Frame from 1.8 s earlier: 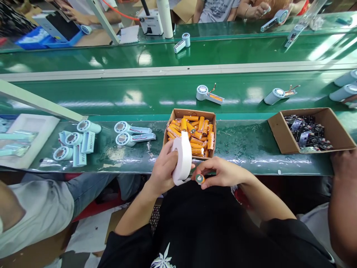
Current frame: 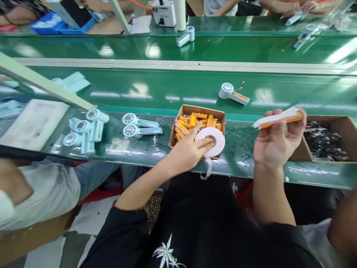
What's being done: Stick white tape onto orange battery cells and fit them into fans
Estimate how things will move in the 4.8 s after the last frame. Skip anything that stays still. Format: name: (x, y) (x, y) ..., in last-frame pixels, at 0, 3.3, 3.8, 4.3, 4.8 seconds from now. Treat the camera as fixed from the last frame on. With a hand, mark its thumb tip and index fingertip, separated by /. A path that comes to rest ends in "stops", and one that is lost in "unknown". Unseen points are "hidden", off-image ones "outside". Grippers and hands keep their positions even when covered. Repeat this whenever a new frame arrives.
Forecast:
white tape roll: (210, 141) (208, 134) (217, 140) (210, 145) (184, 139)
orange battery cell: (280, 121) (200, 91) (221, 100) stops
light blue handheld fan: hidden (191, 84) (213, 95) stops
left hand: (207, 160)/(217, 153) (146, 124)/(143, 114) (200, 147)/(210, 139) (199, 163)/(201, 148) (179, 155)/(181, 145)
right hand: (278, 123)/(299, 112) (211, 101)/(211, 101) unknown

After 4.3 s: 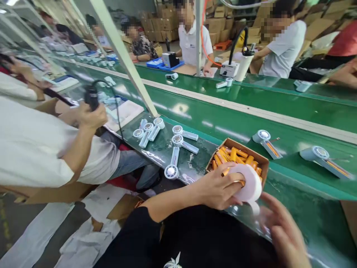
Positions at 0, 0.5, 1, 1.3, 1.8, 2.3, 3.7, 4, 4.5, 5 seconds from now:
white tape roll: (243, 182) (217, 165) (213, 168) (218, 183) (224, 202) (223, 196) (243, 176) stops
orange battery cell: hidden hidden (250, 149) (259, 172) (253, 195) (292, 209) (311, 146) (282, 135) (284, 140) (286, 147)
light blue handheld fan: (173, 165) (173, 165) (173, 165) (173, 165) (173, 165) hidden (255, 132) (256, 134) (257, 134) (278, 141)
left hand: (235, 196)/(240, 182) (213, 179)/(220, 171) (213, 180)/(217, 173) (216, 192)/(224, 189) (223, 203)/(224, 205) (222, 214)/(232, 221) (256, 131)/(248, 134) (249, 136)/(247, 136) (259, 130)/(256, 131) (234, 179)/(243, 176)
right hand: (255, 222)/(240, 201) (233, 255)/(231, 245) (243, 152)/(244, 148) (252, 178)/(254, 169) (248, 203)/(243, 190) (278, 204)/(278, 191) (306, 145)/(311, 131) (274, 137)/(277, 129) (256, 140)/(254, 137) (295, 177)/(289, 170)

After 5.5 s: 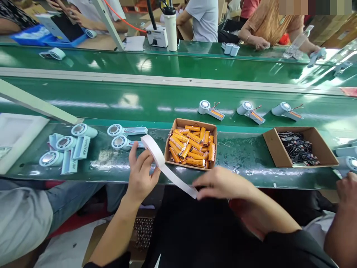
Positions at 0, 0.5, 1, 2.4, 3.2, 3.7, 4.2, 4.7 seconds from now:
white tape roll: (153, 151) (172, 160) (188, 168) (201, 176) (205, 173) (205, 169) (194, 153) (194, 153)
orange battery cell: hidden hidden (207, 155) (209, 159) (228, 161) (257, 136) (259, 135) (260, 134)
light blue handheld fan: (126, 130) (126, 130) (126, 130) (126, 130) (126, 130) (126, 130) (130, 131) (149, 123)
left hand: (159, 163)/(162, 156) (166, 172)/(173, 167) (179, 180)/(190, 173) (190, 182)/(201, 181) (202, 181)/(210, 177) (198, 185)/(208, 179) (131, 132)/(130, 131) (149, 125)/(151, 125)
right hand: (195, 186)/(194, 184) (205, 136)/(204, 127) (202, 153)/(203, 150) (210, 153)/(208, 155) (224, 159)/(224, 151) (258, 130)/(264, 126) unknown

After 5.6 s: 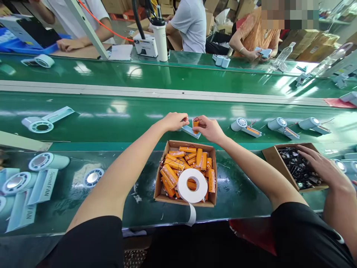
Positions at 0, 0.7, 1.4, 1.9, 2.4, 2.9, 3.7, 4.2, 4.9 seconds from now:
white tape roll: (192, 185) (192, 185) (156, 193) (171, 201) (187, 213) (197, 217) (196, 198) stops
orange battery cell: (196, 125) (232, 146) stops
orange battery cell: hidden hidden hidden (205, 193) (217, 200) (224, 230) (282, 185) (271, 161) (201, 117)
light blue handheld fan: (185, 128) (237, 129) stops
light blue handheld fan: (95, 177) (95, 177) (95, 177) (95, 177) (95, 177) (95, 177) (95, 177) (154, 129) (184, 130)
left hand: (187, 123)/(186, 123) (198, 152)/(200, 143) (155, 209)/(163, 207) (165, 216)/(173, 215) (179, 223)/(191, 221) (187, 224)/(193, 222) (176, 202)/(177, 187) (149, 137)/(154, 136) (182, 132)/(184, 132)
right hand: (193, 128)/(193, 122) (211, 136)/(207, 128) (195, 234)/(192, 217) (201, 195)/(199, 191) (227, 198)/(226, 193) (219, 228)/(210, 200) (280, 190)/(301, 174) (263, 165)/(278, 151) (196, 122)/(197, 115)

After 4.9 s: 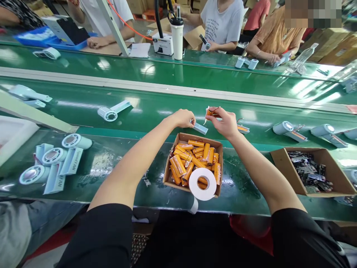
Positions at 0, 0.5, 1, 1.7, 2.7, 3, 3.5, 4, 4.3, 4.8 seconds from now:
white tape roll: (202, 183) (202, 183) (202, 183) (202, 183) (194, 189) (167, 181) (174, 184) (189, 190) (190, 189) (202, 195)
orange battery cell: (212, 113) (208, 124) (207, 129) hidden (241, 155) stops
orange battery cell: hidden hidden hidden hidden hidden hidden (207, 168) (213, 182) (210, 190) (226, 176)
light blue handheld fan: (194, 125) (198, 125) (202, 126) (203, 126) (242, 160) stops
light blue handheld fan: (114, 111) (114, 111) (114, 111) (109, 109) (117, 161) stops
left hand: (192, 126)/(193, 127) (198, 122)/(199, 122) (204, 120)/(205, 120) (123, 118)/(115, 109) (197, 235)/(195, 195) (171, 203)/(174, 188) (171, 200)/(179, 195) (179, 203)/(195, 199) (181, 202)/(197, 199) (211, 214)/(213, 206)
right hand: (207, 117)/(208, 111) (205, 127)/(204, 124) (203, 132)/(201, 127) (207, 130)/(205, 129) (203, 247)/(200, 236) (201, 208)/(202, 203) (214, 181)/(210, 173) (224, 208)/(227, 186) (214, 205)/(213, 190) (230, 192)/(240, 177)

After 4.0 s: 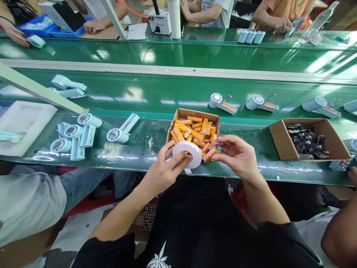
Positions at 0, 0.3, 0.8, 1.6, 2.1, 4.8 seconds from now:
white tape roll: (187, 155) (188, 154) (198, 158) (190, 129) stops
orange battery cell: (210, 153) (208, 161) (224, 150) (270, 150) (194, 97) (212, 110)
light blue handheld fan: (123, 130) (123, 130) (123, 130) (145, 118) (180, 102) (206, 108)
light blue handheld fan: (67, 93) (67, 93) (67, 93) (67, 93) (67, 93) (99, 91)
left hand: (178, 165)/(191, 160) (179, 163)/(193, 159) (206, 172)/(206, 163) (141, 122)/(146, 120) (178, 101)/(178, 101) (105, 101)/(110, 94)
right hand: (213, 158)/(217, 142) (206, 159)/(205, 148) (221, 150)/(232, 139) (259, 146)/(274, 136) (190, 92)/(191, 87) unknown

